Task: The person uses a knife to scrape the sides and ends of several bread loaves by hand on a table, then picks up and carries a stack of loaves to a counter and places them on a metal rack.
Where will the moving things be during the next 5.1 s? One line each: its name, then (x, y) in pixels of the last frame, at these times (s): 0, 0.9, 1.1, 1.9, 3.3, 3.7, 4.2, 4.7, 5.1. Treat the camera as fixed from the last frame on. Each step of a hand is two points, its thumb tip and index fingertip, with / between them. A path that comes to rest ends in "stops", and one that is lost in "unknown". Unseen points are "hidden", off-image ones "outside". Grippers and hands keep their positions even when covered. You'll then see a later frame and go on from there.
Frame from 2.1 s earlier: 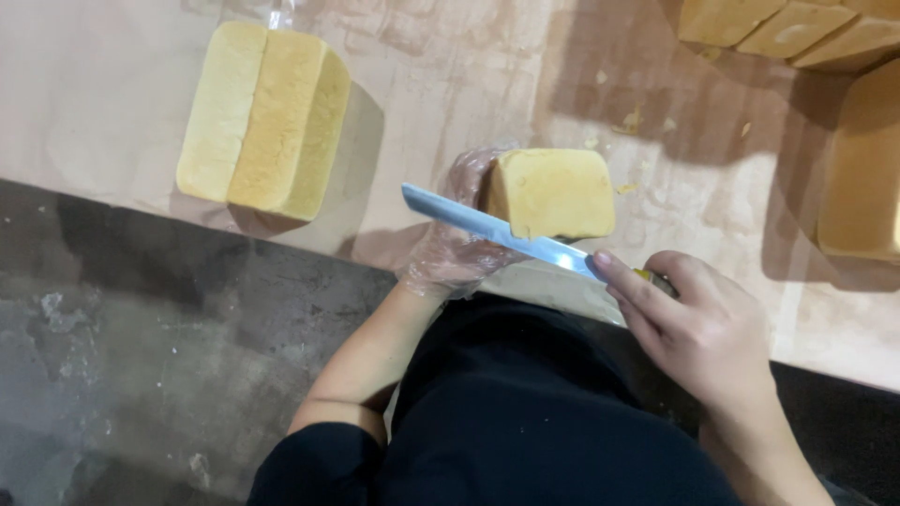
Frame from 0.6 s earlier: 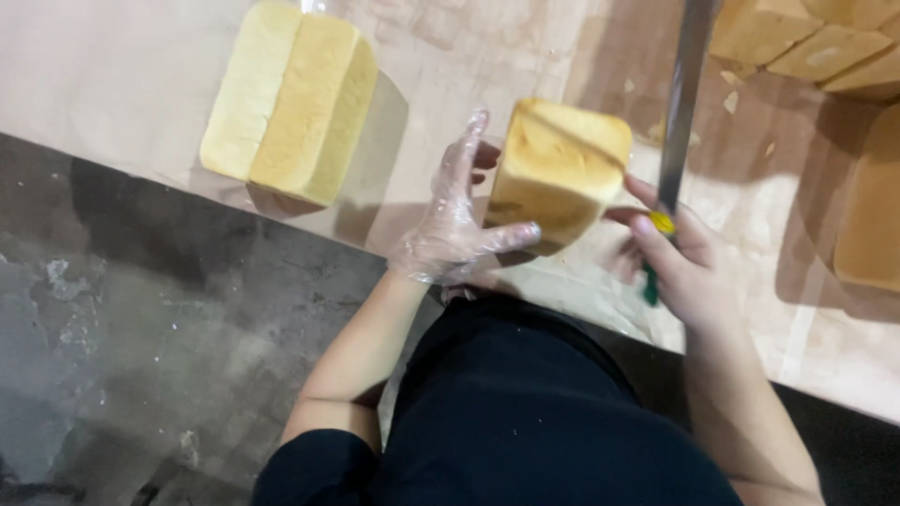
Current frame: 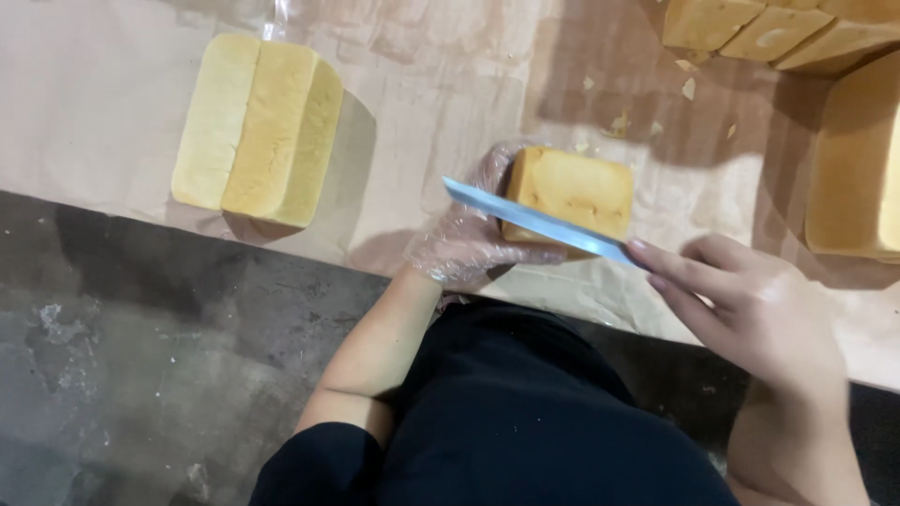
green-handled bread knife: (584, 240) (589, 213) (684, 232) (620, 190) (504, 165) (489, 266) (507, 295) (510, 123) (488, 150)
golden bread loaf: (570, 200) (582, 227) (572, 217) (450, 195) (426, 198) (417, 198) (418, 199) (416, 181) (336, 148)
left hand: (562, 261)/(544, 146) (569, 280)/(550, 173) (563, 272)/(539, 161) (479, 160)/(459, 98) (392, 275)/(344, 242) (392, 302)/(362, 268) (379, 318)/(369, 312) (395, 252)/(322, 217) (352, 219)/(270, 217)
right hand: (654, 278)/(633, 242) (670, 261)/(659, 226) (715, 276)/(711, 243) (588, 254)/(576, 233) (522, 208)/(509, 186) (521, 283)/(492, 259) (536, 301)/(505, 284) (479, 150)/(478, 129) (478, 177)/(478, 147)

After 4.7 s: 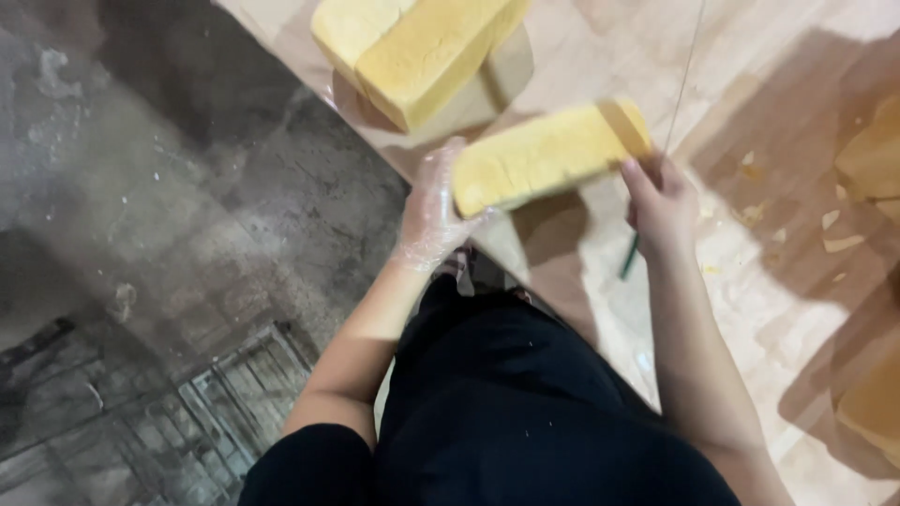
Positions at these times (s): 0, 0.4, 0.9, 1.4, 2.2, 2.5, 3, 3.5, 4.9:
green-handled bread knife: (667, 152) (624, 164) (570, 202) (550, 187) (630, 224) (637, 229) (654, 256) (654, 256) (725, 355)
golden bread loaf: (551, 155) (493, 75) (495, 72) (499, 67) (486, 66) stops
golden bread loaf: (872, 401) (872, 401) (872, 401) (872, 401) (872, 401) (872, 401) (872, 401) outside (682, 282)
left hand: (493, 211)/(453, 137) (472, 155)/(402, 106) (477, 175)/(461, 126) (480, 175)/(449, 108) (492, 246)/(494, 209) (473, 248)/(418, 192) (481, 164)/(435, 101) (628, 319)/(670, 232) (657, 334)/(687, 221)
right hand: (632, 161)/(636, 140) (607, 185)/(623, 156) (589, 238)/(592, 209) (560, 214)/(554, 181) (638, 257)/(646, 234) (646, 262)/(658, 236) (879, 387)/outside outside (770, 387)/(784, 362)

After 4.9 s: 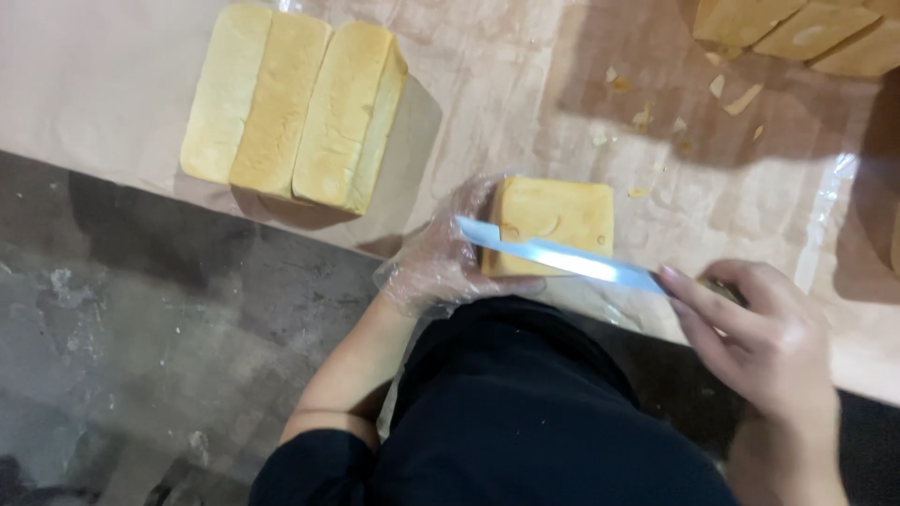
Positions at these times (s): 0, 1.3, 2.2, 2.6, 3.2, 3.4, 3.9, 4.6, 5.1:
green-handled bread knife: (619, 274) (657, 122) (625, 264) (663, 282) (680, 278) (667, 265) (635, 288) (616, 125) (636, 140)
golden bread loaf: (551, 228) (503, 237) (571, 217) (590, 221) (580, 223) (580, 220) (582, 216) (509, 212) (515, 219)
left hand: (538, 287)/(517, 177) (488, 273)/(468, 189) (567, 281)/(544, 173) (585, 289)/(563, 188) (574, 288)/(553, 182) (572, 283)/(551, 180) (582, 278)/(546, 176) (505, 272)/(499, 172) (479, 269)/(422, 201)
right hand: (668, 285)/(657, 259) (618, 166)/(611, 155) (687, 298)/(673, 265) (703, 306)/(680, 266) (715, 303)/(711, 275) (723, 299)/(720, 274) (688, 322)/(685, 299) (603, 172)/(594, 152) (625, 185)/(612, 169)

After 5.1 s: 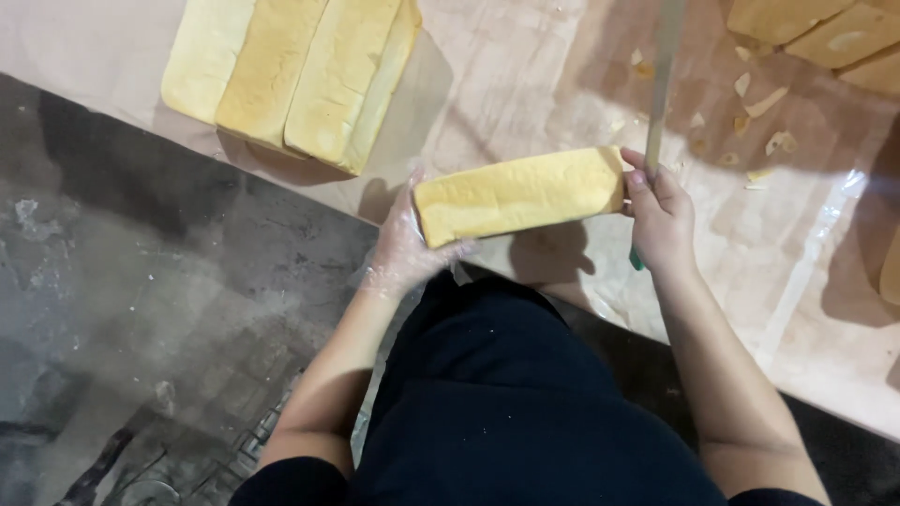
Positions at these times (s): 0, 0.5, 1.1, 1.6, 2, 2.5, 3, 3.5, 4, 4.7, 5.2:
green-handled bread knife: (657, 126) (681, 169) outside (546, 129) (594, 126) (703, 157) (703, 157) (702, 143) (631, 242) (647, 227) (720, 250)
golden bread loaf: (520, 195) (520, 186) (233, 32) outside outside outside outside stops
golden bread loaf: (892, 267) (892, 267) (892, 267) (892, 267) (892, 267) (892, 267) (816, 223) (546, 215) (559, 192) (557, 203) (545, 199)
left hand: (476, 245)/(423, 165) (566, 299)/(589, 249) (163, 98)/(163, 63) (206, 81)/(49, 40) (195, 66)/(58, 36) (487, 203)/(468, 142) (651, 276)/(704, 178) (585, 269)/(640, 220) (550, 258)/(537, 122) (549, 270)/(537, 141) (539, 267)/(526, 140)
right hand: (637, 174)/(625, 155) (671, 212)/(668, 190) outside (556, 167)/(567, 142) (599, 156)/(603, 138) outside (815, 320)/(888, 284) (682, 203)/(714, 166) (688, 294)/(683, 256) (695, 283)/(695, 246) (728, 290)/(726, 263)

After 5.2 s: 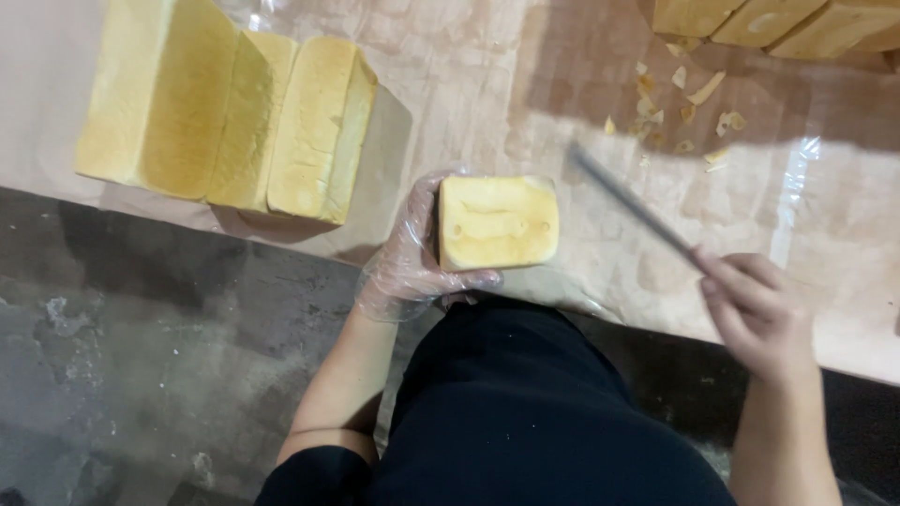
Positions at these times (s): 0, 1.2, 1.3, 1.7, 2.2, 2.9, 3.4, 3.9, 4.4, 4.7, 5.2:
green-handled bread knife: (672, 242) (683, 100) (660, 127) (721, 173) (630, 300) (628, 274) (705, 304) (780, 288) (660, 163) (649, 131) (618, 279)
golden bread loaf: (498, 224) (464, 242) (470, 234) (568, 269) (596, 256) (599, 273) (583, 258) (569, 248) (532, 210) (528, 210) (533, 202)
left hand: (497, 287)/(468, 176) (426, 275)/(396, 205) (428, 272)/(393, 197) (544, 331)/(549, 193) (574, 313)/(569, 198) (578, 326)/(565, 211) (561, 309)/(549, 202) (548, 300)/(534, 196) (486, 293)/(464, 205) (492, 297)/(463, 220) (518, 286)/(507, 229)
right hand: (691, 277)/(680, 253) (644, 135)/(645, 119) (618, 181)/(620, 152) (688, 240)/(718, 191) (697, 343)/(680, 306) (691, 312)/(682, 277) (746, 337)/(744, 306) (798, 318)/(802, 292) (637, 211)/(632, 189) (629, 185)/(626, 162) (640, 305)/(631, 275)

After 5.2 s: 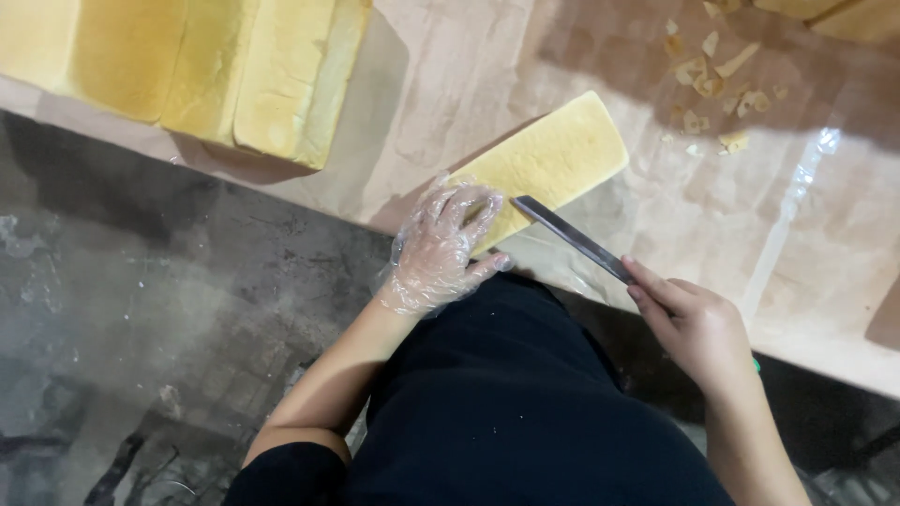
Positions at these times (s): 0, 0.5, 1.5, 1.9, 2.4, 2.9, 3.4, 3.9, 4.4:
green-handled bread knife: (612, 263) (655, 252) (559, 119) (491, 34) (562, 139) (562, 139) (570, 138) (563, 246) (566, 263)
golden bread loaf: (534, 171) (528, 174) (460, 148) (198, 49) (156, 1) (168, 30) stops
golden bread loaf: hidden hidden hidden hidden outside outside (451, 167) (499, 184) (500, 174)
left hand: (506, 261)/(502, 198) (480, 265)/(458, 241) (425, 237)/(367, 160) (130, 125)/(162, 110) (203, 122)/(133, 122) (392, 199)/(336, 141) (507, 213)/(556, 178) (496, 241)/(449, 132) (498, 218)/(452, 127)
right hand: (630, 293)/(626, 260) (658, 285)/(667, 242) (559, 99)/(545, 113) (472, 10)/outside outside outside (575, 173)/(595, 132) (604, 273)/(589, 237) (596, 282)/(578, 246)

